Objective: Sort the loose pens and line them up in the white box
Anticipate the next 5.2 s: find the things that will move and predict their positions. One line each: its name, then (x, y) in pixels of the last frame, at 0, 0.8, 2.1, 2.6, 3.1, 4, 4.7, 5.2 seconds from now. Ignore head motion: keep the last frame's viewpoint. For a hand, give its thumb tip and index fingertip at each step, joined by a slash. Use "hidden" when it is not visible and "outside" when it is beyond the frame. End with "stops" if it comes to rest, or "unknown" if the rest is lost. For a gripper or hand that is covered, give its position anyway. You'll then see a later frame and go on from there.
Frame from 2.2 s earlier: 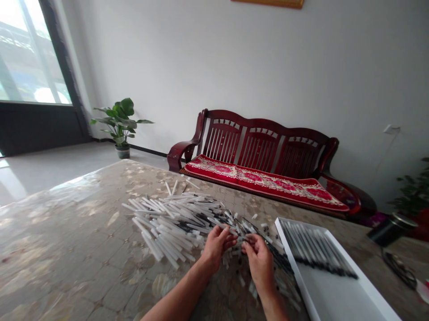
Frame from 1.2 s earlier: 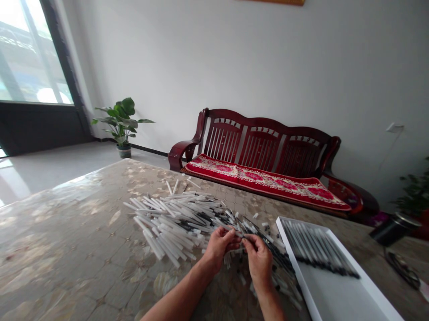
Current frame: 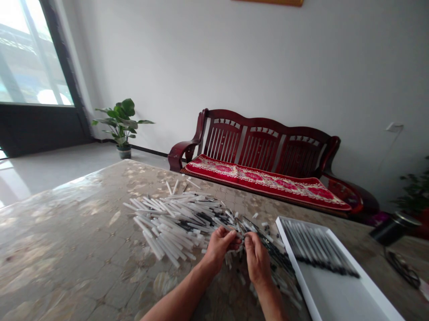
translucent pen with black tip: (239, 235) (238, 236) (230, 225) (242, 232) (246, 235) (245, 237) (244, 240) (246, 235)
left hand: (239, 231)/(235, 234) (240, 233)/(237, 234) (231, 227)/(233, 228) (234, 235)/(240, 231) (233, 236)/(239, 235) (233, 240)/(241, 235) (233, 241)/(241, 238) (234, 235)/(239, 236)
right hand: (247, 237)/(242, 241) (246, 236)/(241, 246) (254, 234)/(253, 228) (267, 232)/(266, 229) (257, 233)/(257, 233) (256, 233)/(255, 235) (256, 232)/(251, 238) (257, 234)/(255, 235)

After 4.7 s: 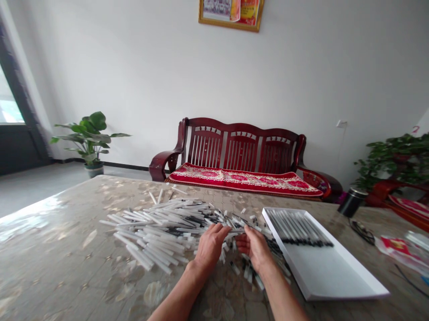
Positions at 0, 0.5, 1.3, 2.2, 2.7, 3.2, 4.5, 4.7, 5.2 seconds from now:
translucent pen with black tip: (235, 233) (235, 228) (240, 224) hidden hidden hidden hidden hidden hidden
left hand: (225, 236)/(231, 232) (224, 230)/(229, 230) (232, 231)/(232, 228) (227, 229)/(226, 223) (219, 223)/(218, 219) (211, 220)/(211, 218) (222, 221)/(225, 226) (219, 219)/(220, 224) (220, 221)/(217, 223)
right hand: (244, 223)/(241, 230) (245, 223)/(243, 226) (235, 226)/(233, 227) unknown

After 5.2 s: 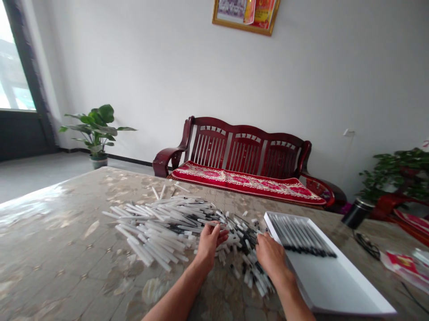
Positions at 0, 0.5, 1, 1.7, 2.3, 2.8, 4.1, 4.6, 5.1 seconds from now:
translucent pen with black tip: (220, 229) (218, 230) (221, 232) (228, 234) (237, 241) (208, 221) (222, 228) (230, 232) (233, 232)
left hand: (222, 222)/(218, 224) (220, 219)/(216, 225) (221, 223)/(219, 227) (226, 224)/(223, 229) (239, 233)/(236, 237) (211, 217)/(208, 221) (222, 222)/(219, 224) (230, 227)/(226, 228) (232, 230)/(228, 229)
right hand: (261, 244)/(258, 243) (255, 236)/(254, 237) (248, 236)/(243, 234) (243, 238)/(237, 237) (258, 230)/(252, 218) (234, 244)/(227, 244) (238, 234)/(237, 232) (238, 233)/(238, 232) (241, 231)/(238, 237)

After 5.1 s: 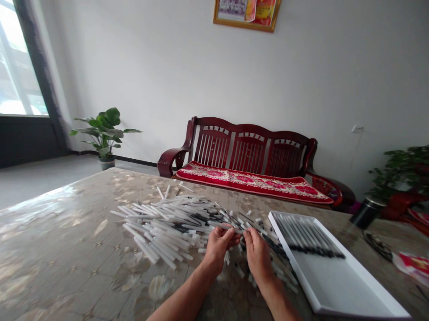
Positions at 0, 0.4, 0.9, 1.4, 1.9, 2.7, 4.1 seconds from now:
translucent pen with black tip: (237, 231) (237, 232) (238, 232) (237, 231) (242, 232) (225, 219) (232, 230)
left hand: (236, 228)/(232, 228) (238, 229)/(233, 229) (238, 229)/(233, 230) (238, 229)/(234, 231) (236, 225)/(238, 237) (231, 221)/(232, 231) (228, 221)/(223, 226)
right hand: (245, 230)/(242, 236) (246, 230)/(244, 239) (247, 229)/(243, 241) (243, 231)/(242, 240) (254, 227)/(255, 251) (240, 238)/(241, 243) (246, 231)/(247, 230)

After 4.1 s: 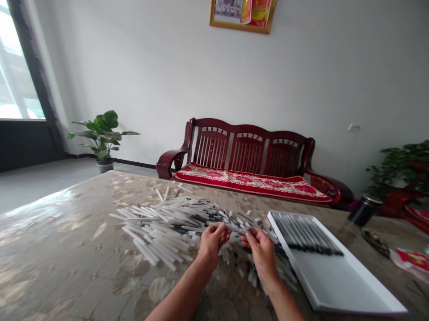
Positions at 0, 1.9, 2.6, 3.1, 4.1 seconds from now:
translucent pen with black tip: (231, 231) (286, 218) hidden hidden hidden
left hand: (227, 221)/(222, 227) (221, 220)/(219, 220) (209, 215)/(208, 214) (223, 221)/(227, 233) (219, 222)/(217, 224)
right hand: (245, 231)/(246, 231) (281, 213)/(284, 219) (264, 221)/(260, 221) (243, 234)/(239, 234) (251, 231)/(248, 231)

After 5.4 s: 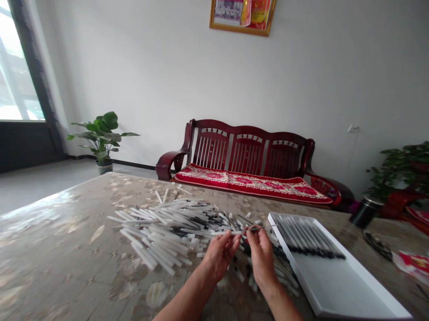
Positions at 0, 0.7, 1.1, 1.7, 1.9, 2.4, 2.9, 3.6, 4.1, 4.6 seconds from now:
translucent pen with black tip: (231, 233) (220, 225) (229, 232) (233, 233) (234, 234) (237, 235) (237, 234) (237, 235) (238, 232) (235, 249)
left hand: (231, 231)/(231, 233) (221, 224)/(220, 224) (227, 228)/(225, 229) (232, 229)/(228, 231) (234, 229)/(229, 230) (235, 230)/(231, 232) (235, 230)/(231, 232) (235, 230)/(231, 232) (235, 228)/(239, 239) (241, 241)/(246, 253)
right hand: (248, 230)/(247, 230) (238, 257)/(234, 256) (244, 234)/(243, 233) (244, 235)/(246, 234) (245, 237)/(245, 234) (246, 234)/(243, 230) (246, 234)/(243, 240) (244, 234)/(244, 244) (252, 228)/(251, 248) (251, 233)/(256, 251)

